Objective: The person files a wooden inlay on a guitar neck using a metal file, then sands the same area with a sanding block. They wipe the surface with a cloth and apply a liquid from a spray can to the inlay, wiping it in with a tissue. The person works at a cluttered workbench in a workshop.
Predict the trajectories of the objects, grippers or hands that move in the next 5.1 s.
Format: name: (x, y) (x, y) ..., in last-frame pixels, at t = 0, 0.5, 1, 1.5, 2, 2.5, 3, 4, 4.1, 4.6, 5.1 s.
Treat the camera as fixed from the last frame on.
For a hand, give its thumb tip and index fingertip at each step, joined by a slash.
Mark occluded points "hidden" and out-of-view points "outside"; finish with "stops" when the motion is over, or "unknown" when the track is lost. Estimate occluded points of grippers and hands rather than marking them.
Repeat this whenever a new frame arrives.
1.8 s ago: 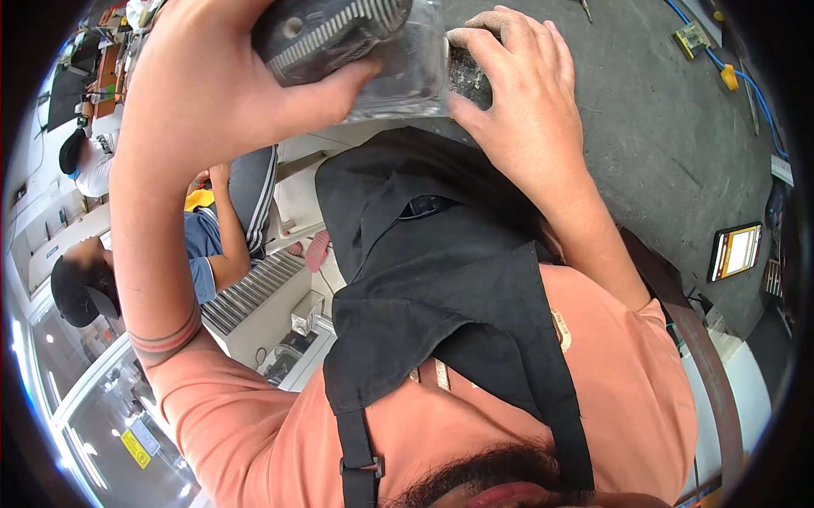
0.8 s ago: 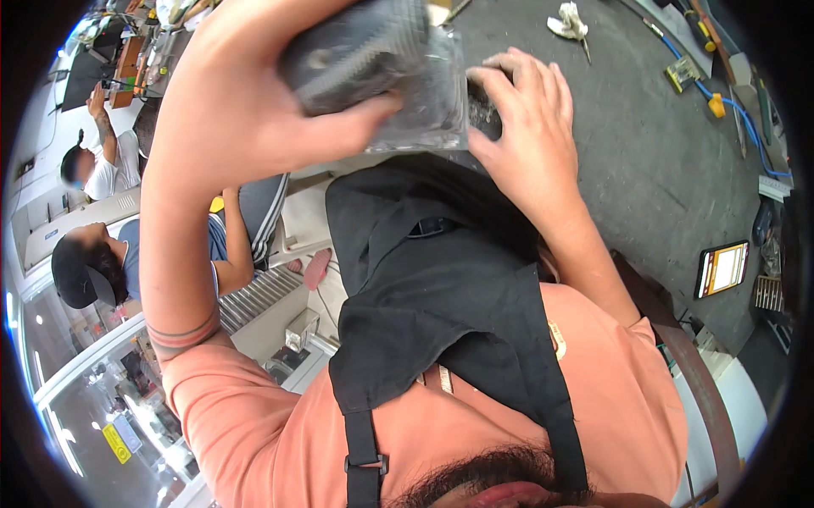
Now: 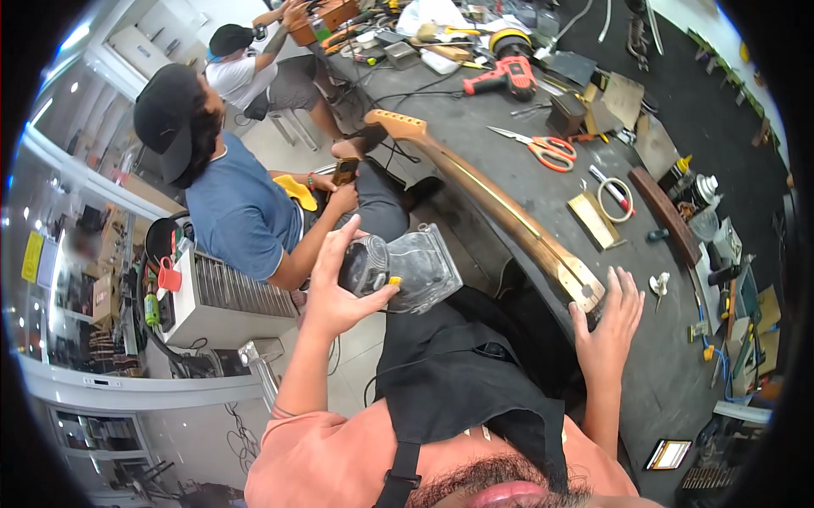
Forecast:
gray electric palm sander: (401, 269) (379, 251) (377, 234) (376, 230) (372, 233) (373, 222) (376, 202) (496, 59) (515, 74) (525, 84) (518, 105)
left hand: (393, 290)/(360, 217) (381, 267)/(339, 203) (347, 246)/(306, 201) (334, 234)/(299, 197) (331, 233)/(299, 197) (355, 240)/(302, 196) (368, 217)/(310, 166) (478, 55)/(491, 3) (500, 61)/(510, 13) (520, 61)/(529, 25) (510, 102)/(537, 74)
right hand: (578, 307)/(611, 273) (552, 271)/(580, 238) (627, 326)/(639, 309) (591, 315)/(594, 289) (598, 315)/(604, 298) (590, 289)/(601, 277) (589, 299)/(603, 285) (626, 289)/(629, 281) (634, 312)/(635, 293) (659, 303)/(670, 286) (680, 285)/(680, 280)

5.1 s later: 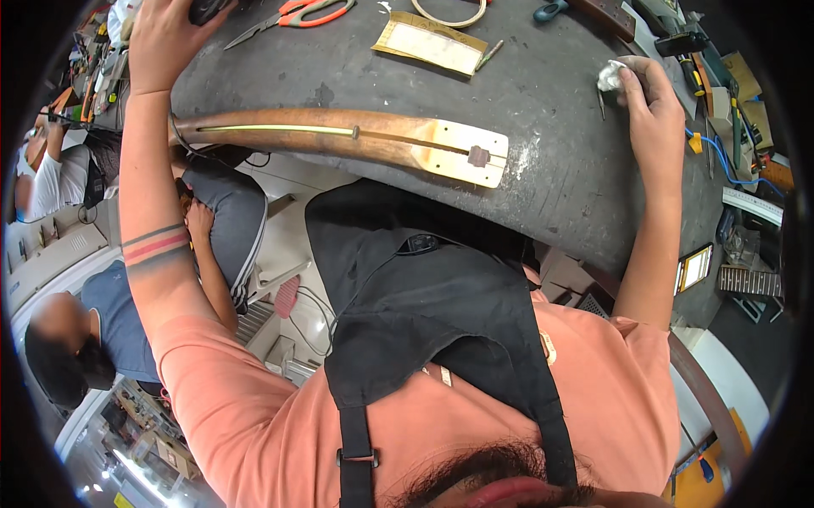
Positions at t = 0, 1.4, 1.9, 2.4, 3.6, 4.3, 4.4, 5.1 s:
gray electric palm sander: (210, 9) outside outside stops
crumpled white tissue: (610, 77) (612, 101) (425, 269) (364, 268) (397, 224) (364, 200) (360, 204) (337, 235)
left hand: (218, 6)/outside outside (428, 266)/(427, 229) (356, 267)/(346, 251) (386, 237)/(374, 199) (360, 210)/(363, 197) (359, 210)/(360, 196) (332, 239)/(326, 221)
right hand: (623, 72)/(618, 63) (618, 107)/(611, 100) (438, 252)/(447, 244) (384, 258)/(368, 242) (403, 230)/(411, 195) (407, 228)/(369, 214) (422, 230)/(377, 219) unknown

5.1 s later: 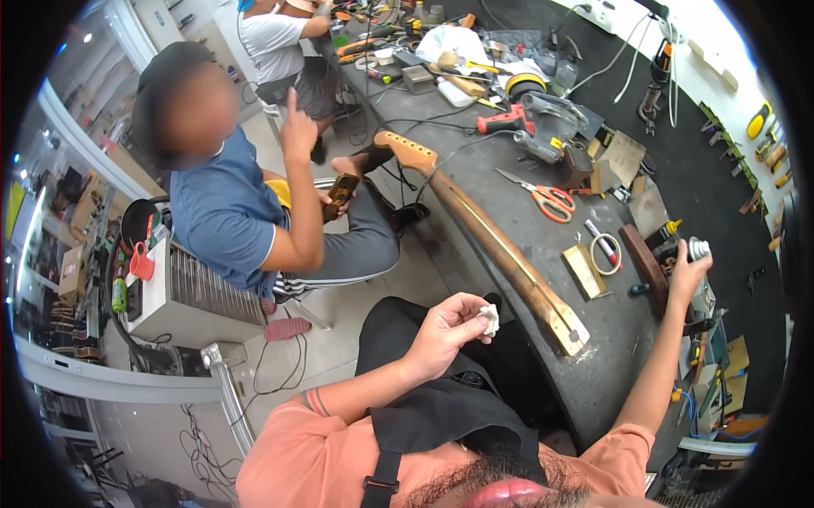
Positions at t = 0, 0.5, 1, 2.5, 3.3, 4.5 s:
crumpled white tissue: (488, 319) (487, 311) (454, 299) (472, 297) (495, 300) (491, 303)
black spray can with silver top: (682, 257) (667, 303) (511, 345) (499, 343) (512, 344) (498, 343)
left hand: (478, 319)/(484, 308) (480, 310)/(485, 301) (452, 299)/(457, 281) (466, 300)/(468, 283) (491, 307)/(490, 291) (482, 313)/(486, 303)
right hand: (679, 237)/(699, 242) (682, 296)/(707, 260) (493, 358)/(541, 290) (477, 355)/(508, 297) (493, 358)/(520, 299) (481, 357)/(507, 300)

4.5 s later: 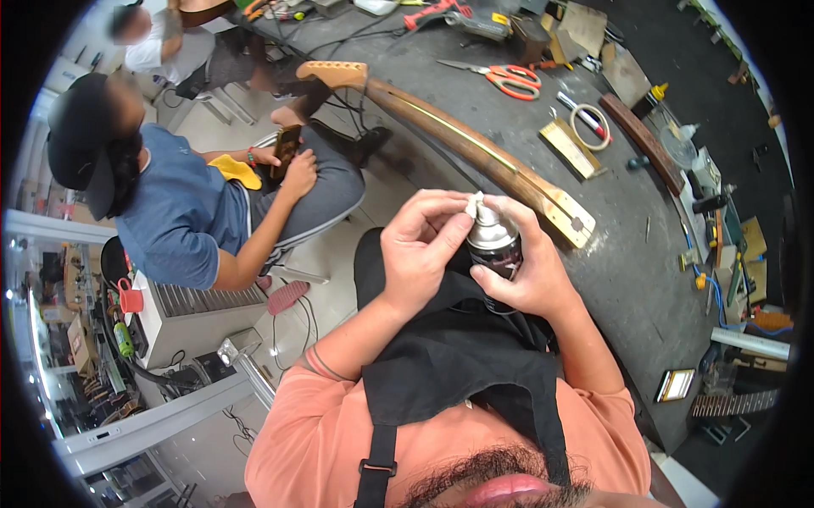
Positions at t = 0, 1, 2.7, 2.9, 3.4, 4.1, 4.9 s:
crumpled white tissue: (473, 204) (485, 209) (491, 215) (491, 216) (491, 216) (485, 212) (461, 206)
black spray can with silver top: (495, 251) (502, 254) (505, 263) (505, 264) (505, 265) (502, 262) (485, 245)
left hand: (466, 219)/(467, 206) (480, 227)/(482, 211) (488, 232)/(487, 218) (488, 235)/(486, 223) (489, 235)/(486, 223) (484, 228)/(479, 218) (456, 220)/(453, 211)
right hand: (479, 271)/(492, 197) (482, 271)/(500, 199) (495, 277)/(498, 201) (494, 279)/(498, 202) (494, 280)/(500, 201) (490, 278)/(497, 202) (466, 265)/(477, 193)

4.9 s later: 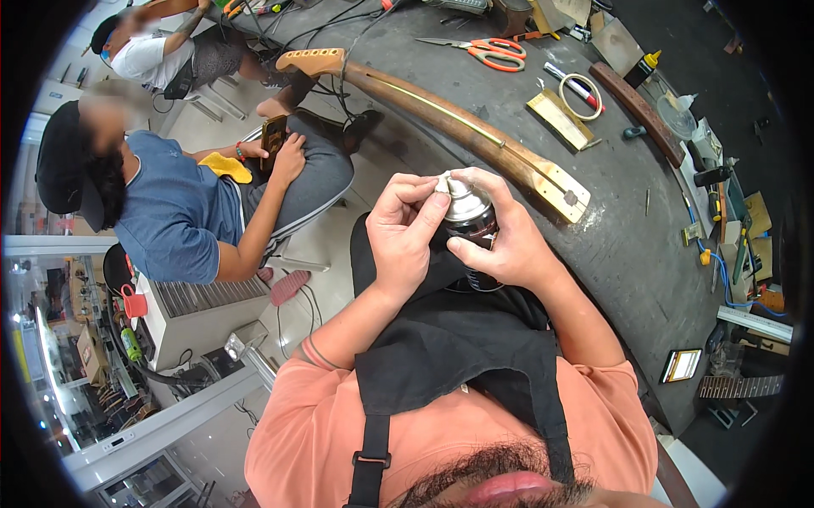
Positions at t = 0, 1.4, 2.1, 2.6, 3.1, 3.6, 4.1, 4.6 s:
crumpled white tissue: (444, 184) (424, 183) (405, 184) (451, 176) (580, 186) (579, 198) (562, 195) (579, 218)
black spray can with silver top: (472, 224) (461, 233) (686, 100) (659, 101) hidden hidden hidden hidden
left hand: (440, 199)/(437, 190) (414, 192)/(412, 187) (383, 183)/(387, 174) (440, 188)/(441, 169) (566, 202)/(581, 193) (558, 199)/(579, 192) (546, 200)/(568, 191) (558, 219)/(582, 212)
right hand: (454, 246)/(460, 170) (448, 257)/(465, 171) (681, 80)/(721, 80) (657, 82)/(693, 69) (656, 155)/(699, 138) (559, 235)/(614, 178) (564, 233)/(618, 178) (566, 231)/(617, 176)

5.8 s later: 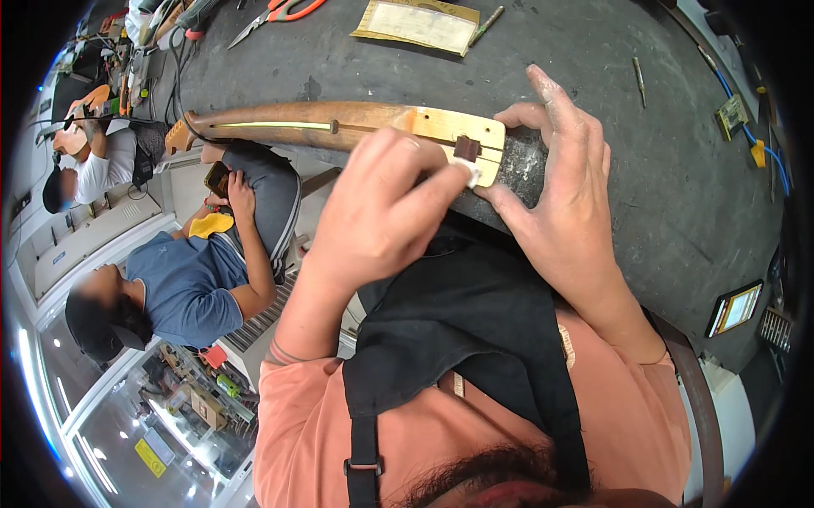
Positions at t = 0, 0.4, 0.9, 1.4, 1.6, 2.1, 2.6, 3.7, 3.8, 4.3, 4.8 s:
crumpled white tissue: (467, 170) (455, 114) (446, 111) (488, 169) (480, 164) (459, 152) (460, 195) (453, 194) (452, 190) (448, 169) (486, 178)
left hand: (432, 192)/(454, 165) (430, 134)/(447, 114) (430, 134)/(449, 113) (462, 166)/(486, 149) (476, 163)/(501, 145) (436, 177)/(459, 158) (438, 213)/(459, 194) (424, 199)/(436, 188) (459, 201)/(479, 183) (430, 190)/(455, 167) (442, 198)/(472, 174)

